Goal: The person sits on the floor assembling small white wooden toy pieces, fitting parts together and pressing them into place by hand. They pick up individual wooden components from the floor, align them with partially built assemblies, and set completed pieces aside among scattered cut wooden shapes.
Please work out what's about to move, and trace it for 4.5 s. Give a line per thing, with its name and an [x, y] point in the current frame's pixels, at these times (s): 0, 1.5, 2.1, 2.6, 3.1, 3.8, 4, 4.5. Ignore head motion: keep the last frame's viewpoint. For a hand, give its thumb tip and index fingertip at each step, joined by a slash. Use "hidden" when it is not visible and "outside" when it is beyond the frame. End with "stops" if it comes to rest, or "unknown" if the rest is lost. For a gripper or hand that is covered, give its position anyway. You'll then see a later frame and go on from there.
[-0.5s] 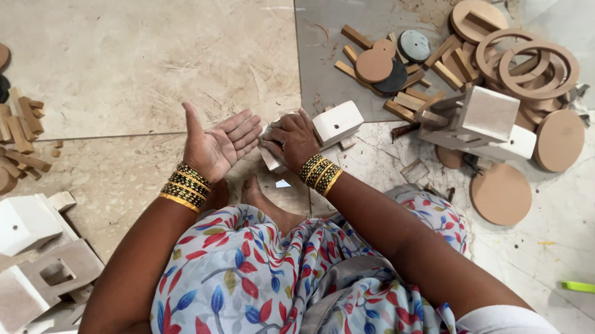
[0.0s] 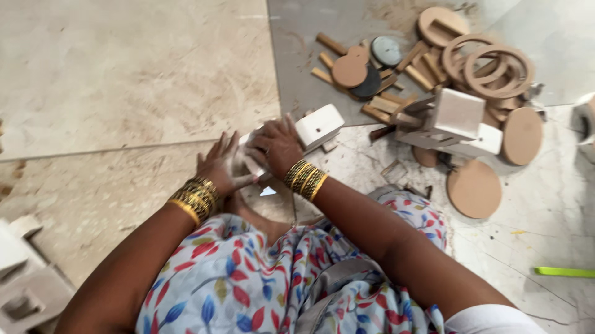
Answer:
left hand: [256, 183]/[234, 132] [265, 177]/[241, 126] [254, 177]/[235, 129] [249, 174]/[229, 123] [267, 175]/[243, 126] stops
right hand: [248, 154]/[252, 146] [272, 147]/[275, 140] [257, 138]/[259, 138] [241, 148]/[240, 144] [256, 140]/[258, 134] [252, 138]/[256, 132] [253, 136]/[254, 128] [253, 148]/[252, 142]

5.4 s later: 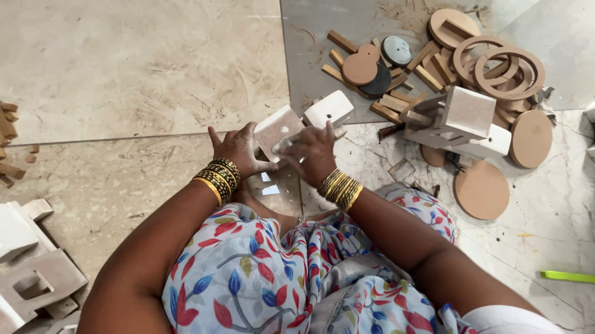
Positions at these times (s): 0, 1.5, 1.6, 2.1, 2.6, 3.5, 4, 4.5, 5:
white wooden toy engine: [303, 128] [290, 136] stops
small piece of sandpaper: [283, 148] [317, 154] [317, 154] [320, 152] [286, 153] [286, 151] [291, 148] [296, 151] [297, 147]
left hand: [278, 171]/[253, 124] [270, 179]/[262, 123] [269, 172]/[260, 116] [267, 166]/[250, 106] [266, 174]/[256, 118] [267, 177]/[258, 119] [267, 177]/[257, 119] [271, 179]/[262, 121] [267, 171]/[258, 115]
right hand: [286, 149]/[287, 145] [319, 156]/[314, 153] [321, 155]/[316, 153] [317, 157]/[319, 147] [289, 160]/[290, 146] [297, 144]/[292, 141] [294, 145]/[289, 143] [297, 148]/[293, 151] [300, 152]/[302, 141]

